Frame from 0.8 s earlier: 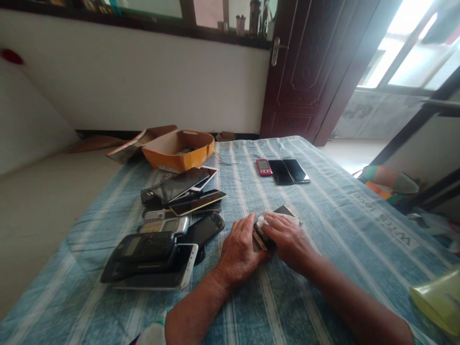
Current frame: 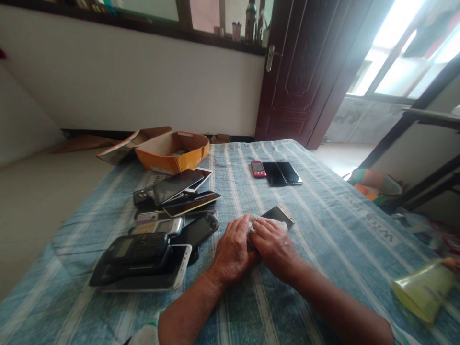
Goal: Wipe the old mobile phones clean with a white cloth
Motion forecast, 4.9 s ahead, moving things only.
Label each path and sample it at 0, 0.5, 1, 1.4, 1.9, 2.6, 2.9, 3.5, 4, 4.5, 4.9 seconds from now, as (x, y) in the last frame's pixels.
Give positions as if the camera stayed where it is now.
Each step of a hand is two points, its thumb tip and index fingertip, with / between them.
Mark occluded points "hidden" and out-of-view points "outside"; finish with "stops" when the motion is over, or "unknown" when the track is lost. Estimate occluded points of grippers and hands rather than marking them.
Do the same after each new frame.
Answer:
small white cloth: (256, 223) (259, 220) (259, 217) (267, 212) (272, 208) (273, 210) (260, 223) (281, 224) (279, 224) (267, 233) (266, 235)
left hand: (256, 248)/(252, 216) (256, 246)/(253, 217) (259, 246)/(253, 217) (257, 246)/(252, 218) (255, 246)/(251, 217) (256, 247)/(252, 218) (257, 247)/(253, 219) (257, 249)/(252, 218) (257, 248)/(254, 218) (254, 248)/(254, 218) (261, 256)/(256, 218)
right hand: (251, 239)/(246, 237) (248, 236)/(245, 232) (261, 225)/(257, 224) (270, 220)/(263, 219) (279, 214)/(270, 214) (279, 217)/(269, 215) (265, 233)/(259, 231) (287, 232)/(278, 228) (286, 232)/(276, 230) (267, 248)/(262, 242) (267, 250)/(262, 246)

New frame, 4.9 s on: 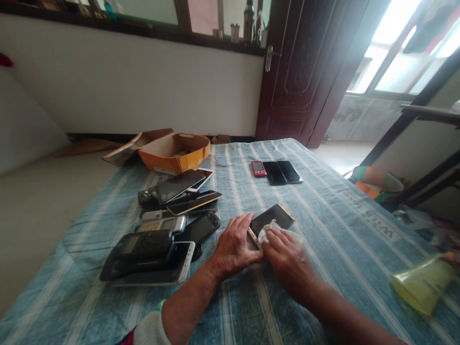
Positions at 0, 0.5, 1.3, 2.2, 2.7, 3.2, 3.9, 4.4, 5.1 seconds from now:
small white cloth: (267, 232) (265, 233) (265, 235) (266, 237) (262, 236) (251, 220) (254, 223) (264, 227) (250, 223)
left hand: (262, 252)/(256, 216) (258, 248)/(254, 218) (258, 250)/(259, 243) (259, 240)/(260, 249) (252, 234)/(256, 235) (244, 225)/(250, 217) (245, 223)/(249, 210) (249, 221)/(248, 210) (249, 218)/(247, 212)
right hand: (268, 246)/(263, 243) (266, 250)/(259, 248) (273, 249)/(258, 246) (275, 247)/(259, 248) (269, 248)/(257, 249) (254, 232)/(246, 235) (253, 239)/(245, 236) (271, 237)/(258, 235) (250, 241)/(241, 239)

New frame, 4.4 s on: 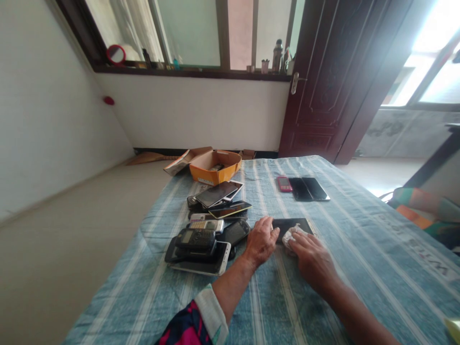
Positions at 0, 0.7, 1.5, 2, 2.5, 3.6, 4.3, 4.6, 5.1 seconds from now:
small white cloth: (290, 237) (278, 231) (277, 227) (274, 224) (279, 223) (288, 221) (296, 221) (290, 222) (277, 226)
left hand: (277, 229)/(275, 220) (277, 227)/(275, 222) (277, 225)/(276, 222) (276, 224)/(275, 221) (278, 226)/(275, 222) (285, 256)/(278, 223) (279, 252)/(276, 222) (280, 253)/(277, 223) (282, 249)/(275, 223)
right hand: (297, 247)/(285, 244) (278, 248)/(269, 245) (274, 242)/(269, 245) (273, 235)/(267, 235) (284, 231)/(277, 230) (293, 229)/(283, 227) (303, 224)/(291, 219) (296, 227)/(286, 224) (278, 234)/(270, 228)

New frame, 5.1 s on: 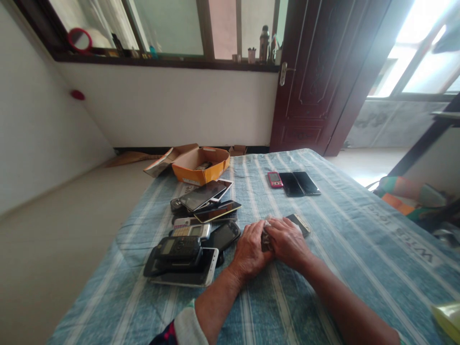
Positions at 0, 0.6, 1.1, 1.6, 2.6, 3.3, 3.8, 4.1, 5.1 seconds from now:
small white cloth: (269, 226) (285, 219) (269, 226) (289, 219) (285, 226) (294, 234) (281, 239) (281, 239) (296, 230)
left hand: (274, 250)/(266, 223) (273, 253)/(269, 222) (274, 249)/(268, 222) (272, 252)/(268, 222) (272, 252)/(268, 223) (273, 253)/(267, 223) (271, 252)/(267, 222) (272, 252)/(266, 222) (262, 233)/(264, 235)
right hand: (270, 235)/(261, 229) (293, 223)/(282, 218) (271, 234)/(264, 230) (295, 221)/(286, 216) (291, 230)/(282, 225) (302, 240)/(290, 233) (288, 250)/(275, 244) (288, 248)/(275, 243) (303, 233)/(292, 226)

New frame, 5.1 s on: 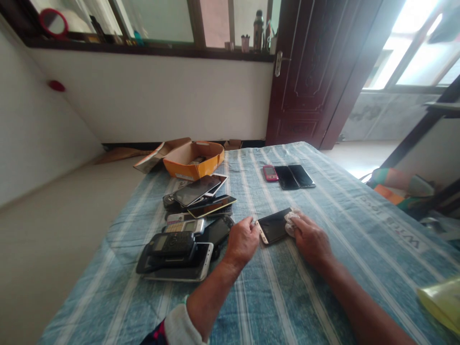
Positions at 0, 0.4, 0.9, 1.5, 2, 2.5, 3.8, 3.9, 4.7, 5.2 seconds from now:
gold smartphone with black screen: (277, 226) (276, 226) (275, 226) (274, 226) (275, 226) (274, 226) (279, 230) (278, 231) (282, 232) (281, 235)
small white cloth: (290, 222) (290, 223) (289, 223) (288, 223) (288, 223) (288, 223) (270, 219) (279, 219) (277, 228) (273, 232)
left hand: (256, 227)/(259, 229) (256, 223)/(256, 222) (259, 233)/(258, 235) (264, 237)/(259, 230) (265, 238)/(259, 232) (267, 243)/(259, 229) (267, 237)/(268, 221) (265, 238)/(268, 222) (268, 237)/(268, 226) (266, 239)/(270, 238)
right hand: (297, 226)/(287, 219) (296, 225)/(286, 218) (294, 226)/(284, 218) (293, 226)/(284, 219) (293, 226)/(284, 220) (293, 226)/(283, 220) (279, 224)/(270, 223) (287, 220)/(277, 220) (284, 225)/(272, 223) (280, 234)/(269, 233)

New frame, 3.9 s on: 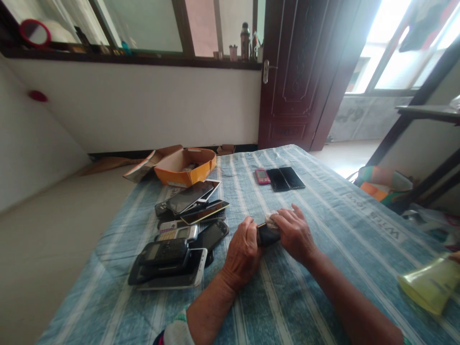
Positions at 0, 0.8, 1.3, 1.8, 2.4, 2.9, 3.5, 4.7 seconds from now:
small white cloth: (271, 220) (269, 229) (265, 234) (260, 239) (295, 217) (265, 231) (291, 214) (288, 218)
left hand: (259, 240)/(261, 224) (261, 239)/(261, 228) (259, 241)/(263, 239) (261, 241)/(265, 244) (262, 239)/(263, 245) (261, 238)/(264, 241) (261, 238)/(262, 242) (265, 237)/(269, 240)
right hand: (278, 221)/(269, 222) (275, 226)/(264, 225) (272, 235)/(261, 235) (267, 241)/(256, 241) (301, 216)/(290, 217) (271, 234)/(262, 231) (296, 213)/(286, 212) (292, 215)/(285, 217)

